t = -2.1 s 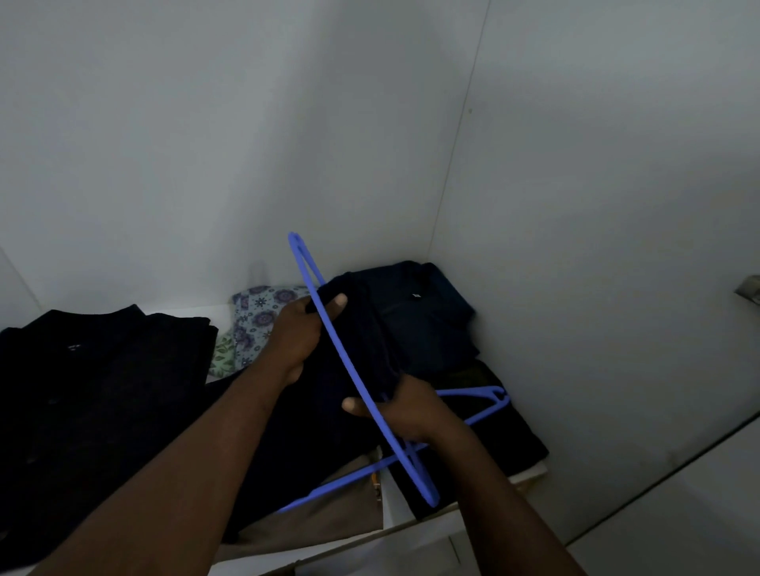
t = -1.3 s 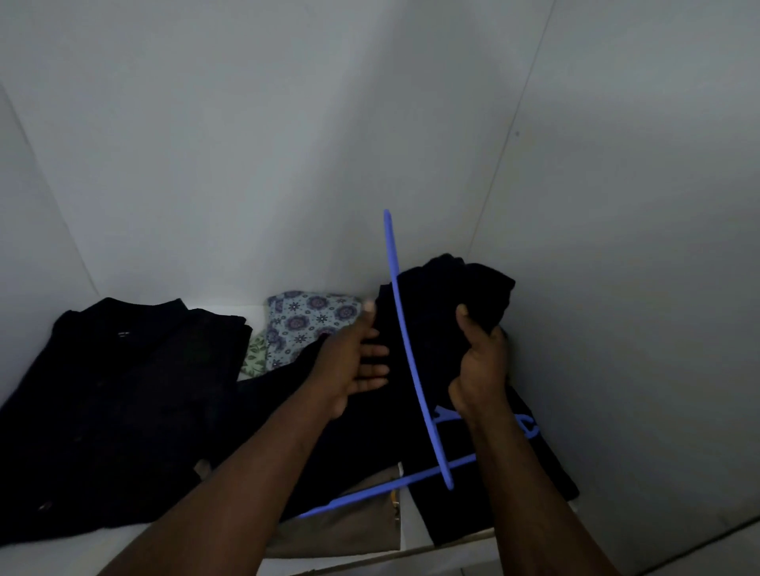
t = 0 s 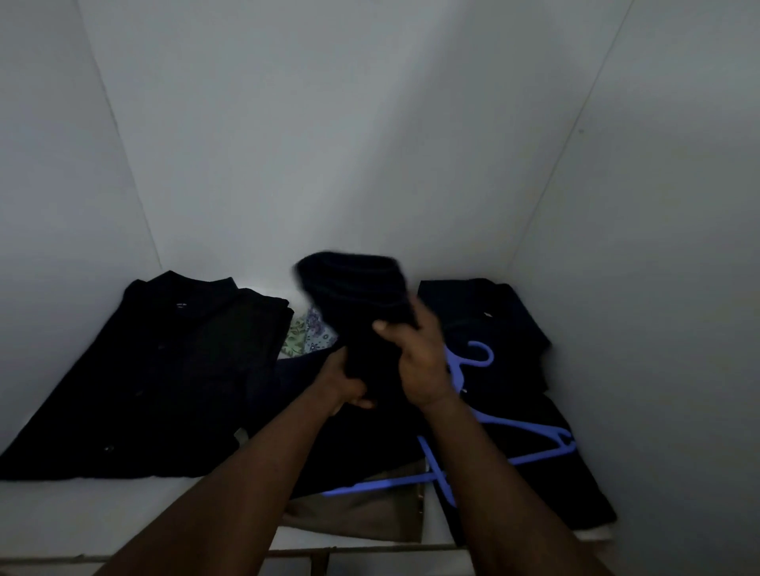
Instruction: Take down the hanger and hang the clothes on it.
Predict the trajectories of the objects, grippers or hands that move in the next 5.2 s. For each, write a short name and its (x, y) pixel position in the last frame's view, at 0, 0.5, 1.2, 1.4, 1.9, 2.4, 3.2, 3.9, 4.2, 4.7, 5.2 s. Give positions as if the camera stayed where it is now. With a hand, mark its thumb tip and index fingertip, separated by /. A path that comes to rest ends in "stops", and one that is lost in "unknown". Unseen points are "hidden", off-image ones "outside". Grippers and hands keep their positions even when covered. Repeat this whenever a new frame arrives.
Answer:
blue plastic hanger: (454, 382) (454, 382) (428, 375) (435, 368) (446, 360) (445, 364) (443, 287) outside outside hidden hidden
dark navy trousers: (356, 368) (317, 416) (328, 409) (346, 404) (346, 404) (356, 423) (326, 389) (570, 152) (671, 61) outside outside
left hand: (370, 377)/(367, 361) (229, 329)/(295, 347) (263, 391)/(239, 338) (301, 374)/(302, 332) (367, 441)/(335, 364) (398, 375)/(376, 335) (366, 248)/(382, 242) outside outside outside outside
right hand: (371, 329)/(366, 295) (305, 391)/(292, 342) (433, 388)/(447, 392) (441, 376)/(448, 378) (453, 371)/(455, 376) (444, 374)/(444, 376) (446, 286)/(436, 287) outside outside unknown

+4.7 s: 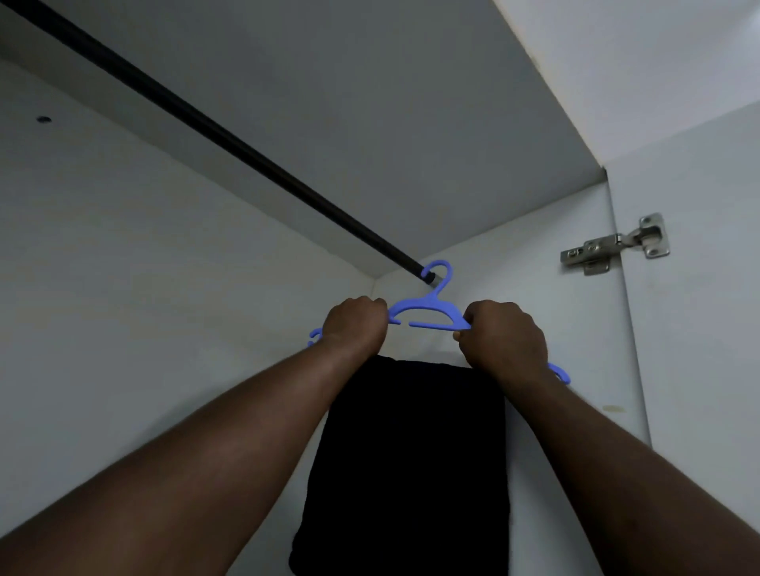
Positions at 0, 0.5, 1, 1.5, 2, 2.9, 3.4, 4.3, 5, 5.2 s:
blue plastic hanger: (430, 323) (432, 299) (417, 324) (342, 383) stops
dark navy trousers: (410, 469) (422, 430) (396, 452) (351, 514) stops
left hand: (372, 323)/(371, 313) (382, 337)/(402, 302) (321, 386)/(339, 346) (245, 490)/(262, 435) outside outside unknown
right hand: (468, 331)/(471, 333) (463, 299)/(466, 299) (446, 329)/(452, 324) (273, 435)/(290, 421) outside outside unknown

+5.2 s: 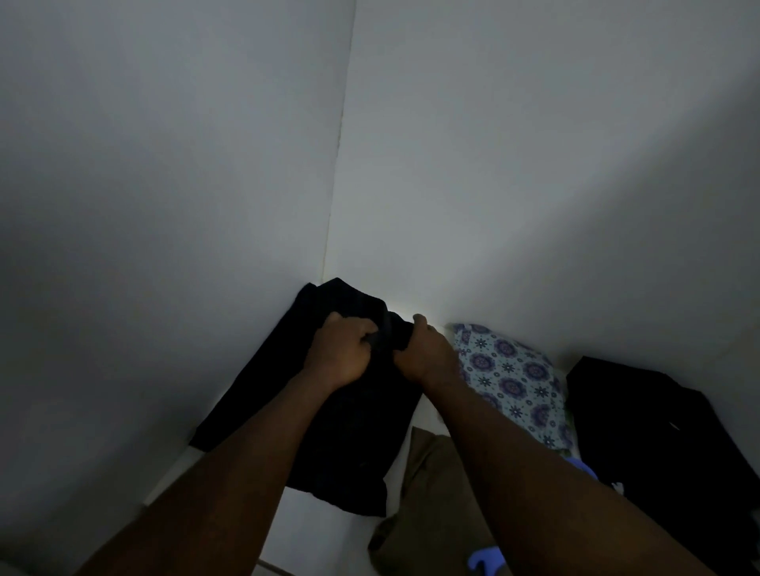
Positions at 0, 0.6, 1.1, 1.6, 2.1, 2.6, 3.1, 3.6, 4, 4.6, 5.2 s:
blue plastic hanger: (489, 558) (489, 558) (489, 558) (489, 558) (489, 558) (489, 558) (489, 558) (489, 558) (489, 558) outside outside
black button-up shirt: (327, 404) (341, 402) (370, 388) (446, 371) (658, 285) hidden (570, 339) (454, 466) (466, 505) (466, 538) (466, 538)
left hand: (366, 341)/(380, 338) (337, 317)/(351, 322) (366, 299)/(375, 296) (413, 275)/(420, 260) outside unknown
right hand: (392, 352)/(412, 326) (406, 363)/(391, 359) (478, 332)/(470, 324) (563, 299)/(586, 295) outside unknown

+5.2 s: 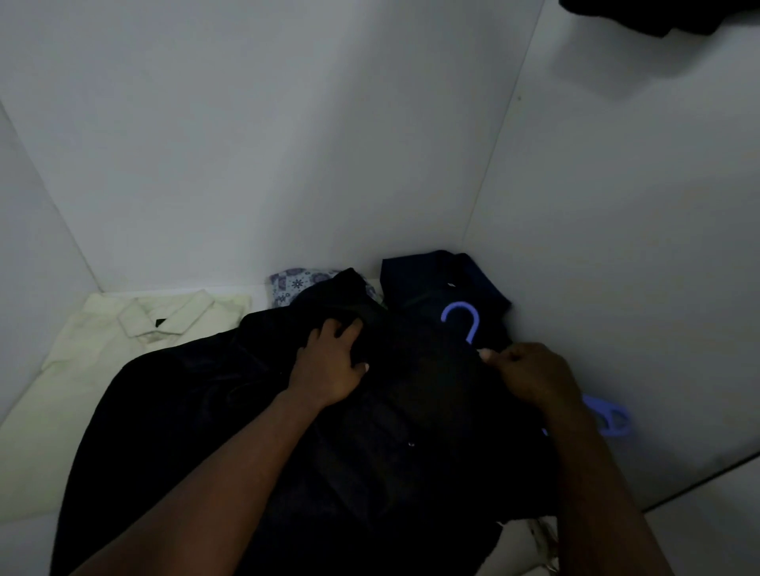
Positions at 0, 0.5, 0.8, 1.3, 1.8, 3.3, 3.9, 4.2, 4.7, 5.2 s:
blue plastic hanger: (487, 374) (532, 306) (415, 272) (288, 216) (291, 240) (263, 232) (284, 255) (284, 226) (314, 251) (316, 267)
black button-up shirt: (332, 451) (332, 451) (332, 451) (332, 451) (315, 445) (290, 421) (298, 399) (305, 402) (334, 402) (334, 408)
left hand: (368, 365)/(357, 318) (356, 373)/(344, 315) (356, 373)/(359, 324) (367, 384)/(367, 351) (330, 371)/(311, 349) (203, 289)/(211, 275) (184, 261)/(206, 240) (189, 233)/(192, 204) (163, 210)/(219, 243) (158, 224)/(202, 251)
right hand: (479, 349)/(500, 378) (551, 263)/(570, 280) (460, 258)/(461, 279) (355, 227)/(347, 231) (344, 258)/(341, 266) (301, 259)/(299, 249) (324, 277)/(339, 276) (324, 252)/(347, 257) (374, 276)/(390, 271) (382, 248)/(392, 246)

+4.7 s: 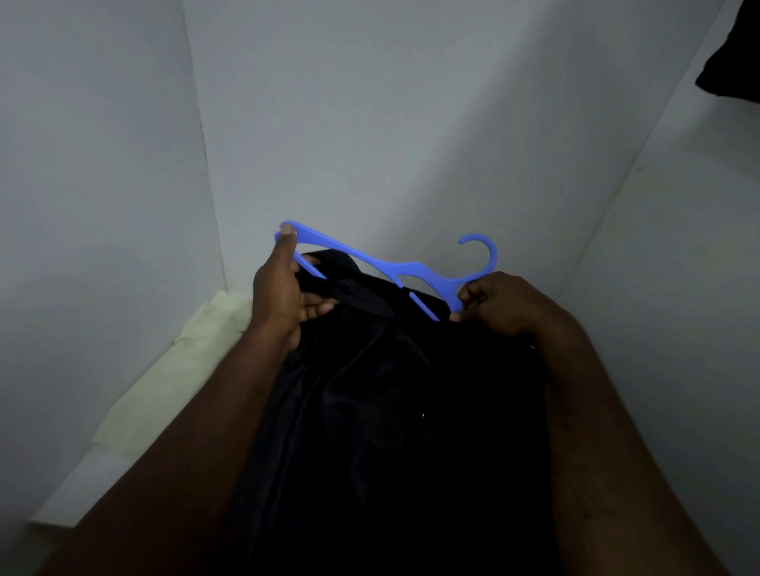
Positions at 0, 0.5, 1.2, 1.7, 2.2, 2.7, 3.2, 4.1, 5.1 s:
blue plastic hanger: (404, 287) (403, 302) (412, 310) (424, 283) (396, 275) (434, 268) (415, 273) (408, 313) (426, 303)
black button-up shirt: (392, 433) (390, 440) (390, 446) (386, 447) (376, 439) (365, 437) (396, 423) (407, 459) (398, 451)
left hand: (292, 235)/(326, 267) (286, 245)/(311, 272) (299, 226)/(328, 264) (325, 232)/(353, 263) (315, 203)/(350, 242) (344, 203)/(351, 220) (319, 227)/(334, 212) (355, 250)/(343, 251) (331, 284)/(355, 286)
right hand: (453, 321)/(470, 319) (465, 296)/(476, 296) (477, 311)/(489, 309) (484, 295)/(497, 300) (444, 313)/(446, 311) (462, 317)/(470, 319) (492, 285)/(514, 289) (485, 287)/(483, 285) (499, 292)/(497, 286)

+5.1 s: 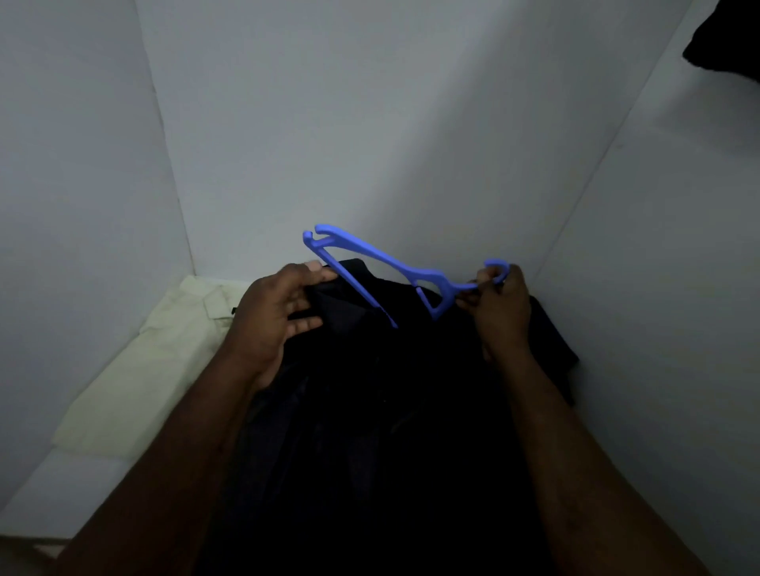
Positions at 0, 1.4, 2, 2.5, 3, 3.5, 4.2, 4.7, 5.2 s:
blue plastic hanger: (410, 285) (432, 281) (427, 288) (427, 273) (425, 293) (423, 279) (450, 304) (422, 311) (393, 319)
black button-up shirt: (386, 439) (391, 426) (387, 434) (385, 428) (373, 433) (360, 446) (365, 452) (365, 456) (354, 465)
left hand: (310, 268)/(336, 270) (316, 227)/(319, 256) (298, 267)/(285, 299) (284, 269)/(301, 268) (290, 282)/(305, 280) (301, 290)/(314, 287) (312, 289)/(327, 281) (345, 322)/(353, 271) (356, 346)/(352, 348)
right hand: (483, 273)/(482, 267) (517, 255)/(508, 245) (512, 250)/(498, 235) (511, 229)/(500, 199) (502, 256)/(521, 221) (341, 301)/(334, 285) (359, 333)/(355, 350) (346, 308)/(352, 319) (353, 352)/(356, 358)

